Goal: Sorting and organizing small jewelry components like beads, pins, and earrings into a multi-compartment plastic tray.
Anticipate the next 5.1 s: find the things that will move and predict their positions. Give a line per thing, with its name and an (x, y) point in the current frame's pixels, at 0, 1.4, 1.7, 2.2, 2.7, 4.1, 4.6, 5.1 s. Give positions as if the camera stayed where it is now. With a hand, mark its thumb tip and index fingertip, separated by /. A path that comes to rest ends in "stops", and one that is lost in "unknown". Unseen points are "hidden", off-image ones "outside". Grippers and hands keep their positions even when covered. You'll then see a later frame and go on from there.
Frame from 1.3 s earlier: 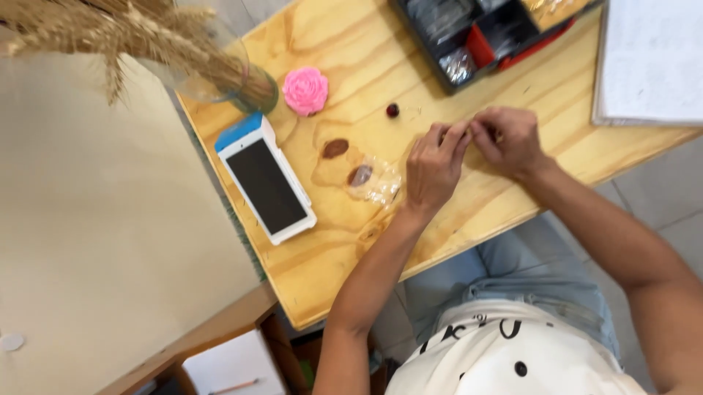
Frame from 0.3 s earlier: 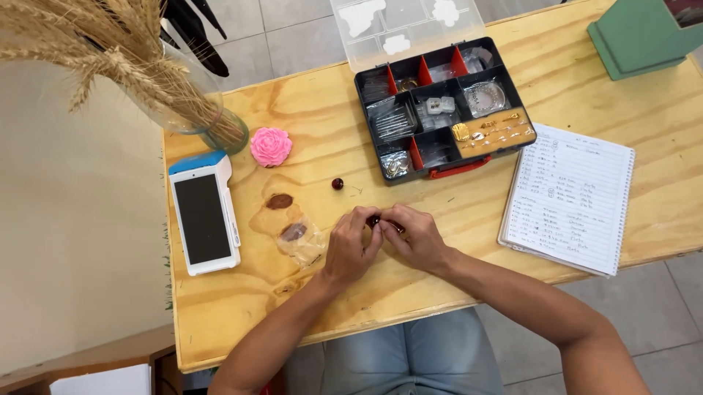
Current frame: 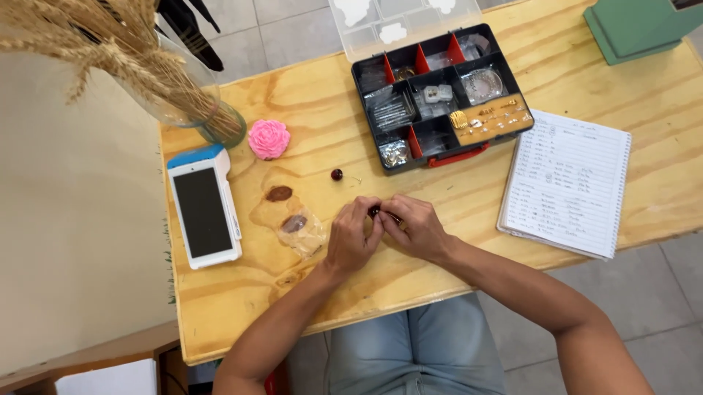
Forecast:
dark red cherry bead: (373, 212) (374, 213) (374, 213) (372, 212) (373, 212) (370, 204) (365, 205) (358, 207)
left hand: (382, 215)/(383, 204) (380, 216)/(381, 207) (380, 217)/(381, 206) (380, 213)/(381, 202) (387, 215)/(374, 205) (376, 208)/(368, 195) (371, 205)/(368, 187) (372, 212)/(368, 193)
right hand: (378, 214)/(374, 208) (381, 213)/(377, 210) (380, 213)/(377, 210) (383, 206)/(377, 204) (382, 195)/(379, 198) (383, 197)/(380, 193) (394, 185)/(394, 184) (400, 200)/(402, 190)

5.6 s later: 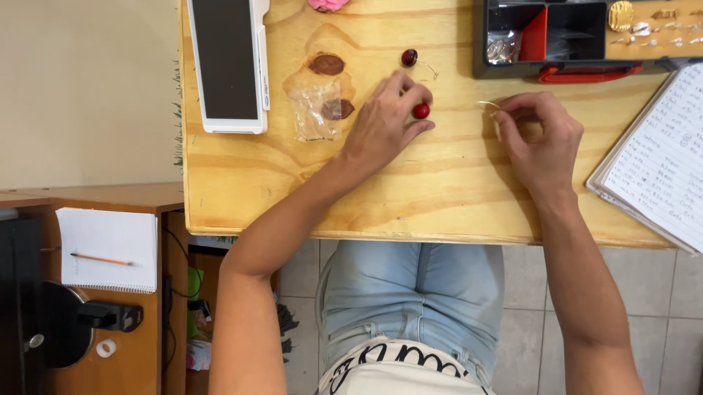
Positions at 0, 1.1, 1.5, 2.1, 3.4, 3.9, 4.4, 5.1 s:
dark red cherry bead: (421, 111) outside outside outside (563, 0) (567, 2) (573, 6) (602, 12)
curved gold earring stem: (490, 104) outside (680, 71) (662, 39) (627, 31) (622, 31) (618, 24) (685, 15)
left hand: (433, 127)/(423, 102) (574, 35)/outside (581, 60)/outside (578, 70)/outside (579, 55)/outside (578, 54)/outside (587, 55)/outside (608, 71)/outside
right hand: (501, 111)/(507, 109) outside outside outside outside (674, 39)/(683, 44) (672, 37)/(686, 33) (649, 26)/outside

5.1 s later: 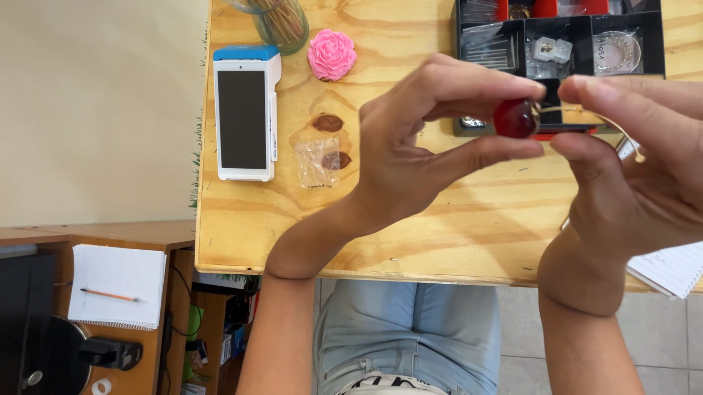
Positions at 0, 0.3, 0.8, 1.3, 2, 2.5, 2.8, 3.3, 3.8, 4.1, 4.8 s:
dark red cherry bead: (516, 118) (528, 136) (523, 141) (468, 118) (432, 167) (414, 166) stops
curved gold earring stem: (588, 112) (594, 134) (588, 141) hidden hidden hidden hidden hidden hidden hidden hidden
small clear plastic bag: (319, 162) (319, 162) (319, 162) (319, 164) (320, 166) (423, 156) (436, 148) (436, 141) (428, 118) (434, 130) (400, 157)
left hand: (536, 150)/(518, 85) (534, 162)/(541, 114) (527, 176)/(535, 121) (362, 142)/(353, 122) (332, 161)/(323, 159) (404, 147)/(404, 139) (410, 155)/(407, 140) (403, 152)/(405, 145) (389, 140)/(391, 137) (430, 165)/(391, 107) (413, 173)/(429, 173)
right hand: (566, 118)/(599, 90) (610, 135)/(588, 123) (577, 144)/(565, 133) (462, 100)/(455, 117) (439, 154)/(454, 155) (442, 129)/(446, 125) (451, 116)/(459, 123) (473, 109)/(473, 113) (449, 122)/(453, 133) (436, 139)/(442, 152) (406, 165)/(411, 147)

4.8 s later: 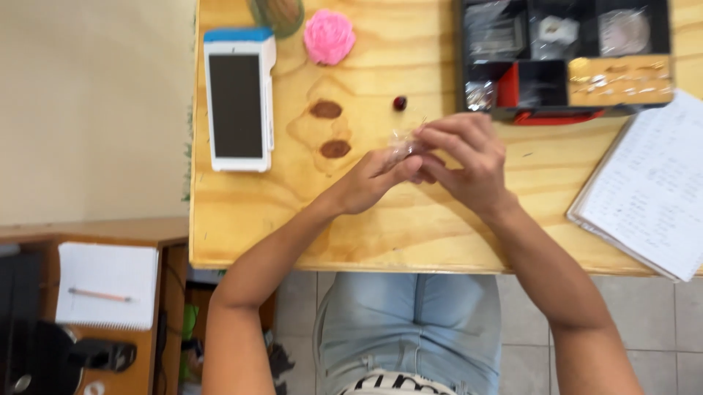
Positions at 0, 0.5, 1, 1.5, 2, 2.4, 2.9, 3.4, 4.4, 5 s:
dark red cherry bead: (417, 156) (417, 156) (417, 156) (417, 156) (417, 156) (417, 156) (417, 156) (417, 156) (384, 120) (378, 112)
small clear plastic bag: (404, 145) (408, 146) (422, 150) (419, 168) (407, 180) (401, 165) (406, 142) (377, 127) (374, 132) (366, 137)
left hand: (418, 162)/(434, 162) (416, 156)/(419, 156) (413, 152)/(415, 143) (420, 151)/(425, 137) (408, 138)/(405, 136) (396, 134)/(400, 137) (402, 143)/(395, 136) (379, 127)/(376, 112) (397, 128)/(375, 97) (398, 139)/(369, 117)
right hand: (411, 153)/(417, 134) (416, 151)/(420, 139) (432, 140)/(430, 135) (432, 129)/(442, 116) (425, 131)/(428, 129) (424, 146)/(424, 122) (420, 146)/(431, 129) (417, 136)/(426, 136) (421, 103)/(408, 110) (410, 90)/(411, 102)

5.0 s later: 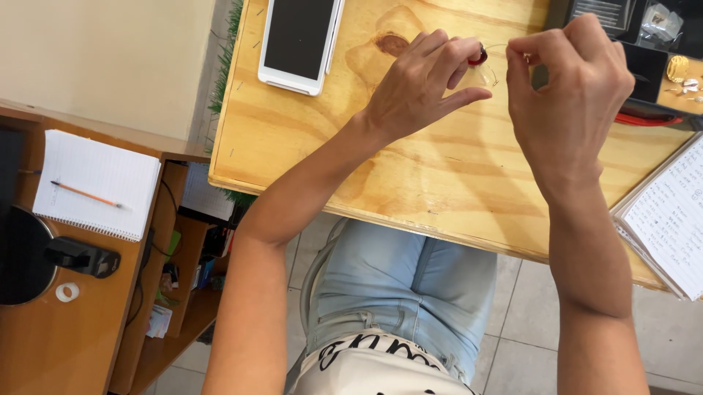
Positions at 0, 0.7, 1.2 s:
dark red cherry bead: (478, 56) (508, 54) hidden
curved gold earring stem: (500, 45) (537, 42) hidden
small clear plastic bag: (476, 76) (479, 64) (492, 57)
left hand: (494, 91)/(476, 56) (494, 82)/(490, 76) (476, 72)/(485, 69)
right hand: (523, 39)/(523, 52) (562, 41)/(561, 45) (491, 50)/(510, 47)

